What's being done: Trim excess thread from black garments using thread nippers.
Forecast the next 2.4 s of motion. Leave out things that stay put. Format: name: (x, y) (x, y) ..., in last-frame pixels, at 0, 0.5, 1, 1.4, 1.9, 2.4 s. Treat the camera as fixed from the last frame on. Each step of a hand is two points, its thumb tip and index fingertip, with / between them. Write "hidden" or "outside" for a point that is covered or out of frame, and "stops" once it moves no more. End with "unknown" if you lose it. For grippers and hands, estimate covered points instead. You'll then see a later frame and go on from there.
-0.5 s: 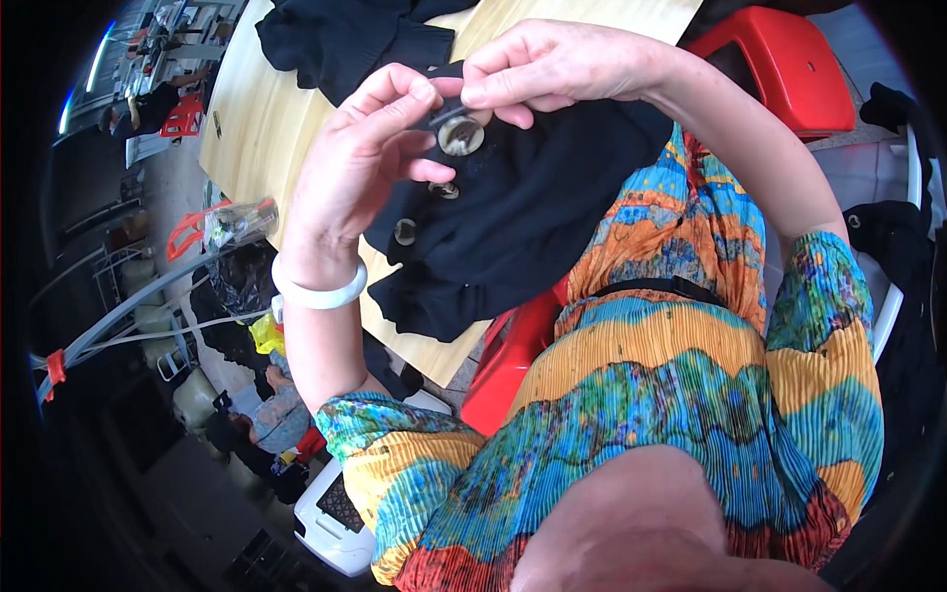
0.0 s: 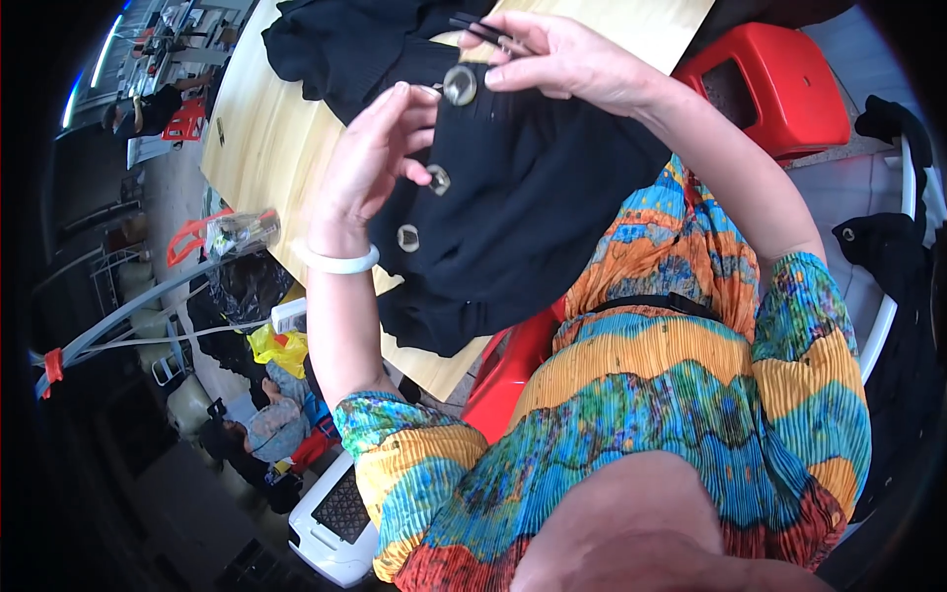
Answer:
black garment with large buttons: (511, 192) (514, 181) (508, 176) (504, 207) (506, 230) (510, 218)
metal thread nippers: (493, 36) (519, 21) (527, 13) (511, 116) (475, 174) (480, 127)
left hand: (403, 88)/(434, 100) (410, 178)/(398, 111) (389, 180)/(378, 129) (390, 166)/(391, 133) (428, 169)/(438, 152) (422, 194)/(440, 171)
right hand: (488, 79)/(466, 49) (488, 51)/(477, 41) (486, 27)/(477, 22) (490, 147)/(494, 98) (480, 181)/(489, 167) (477, 143)/(488, 123)

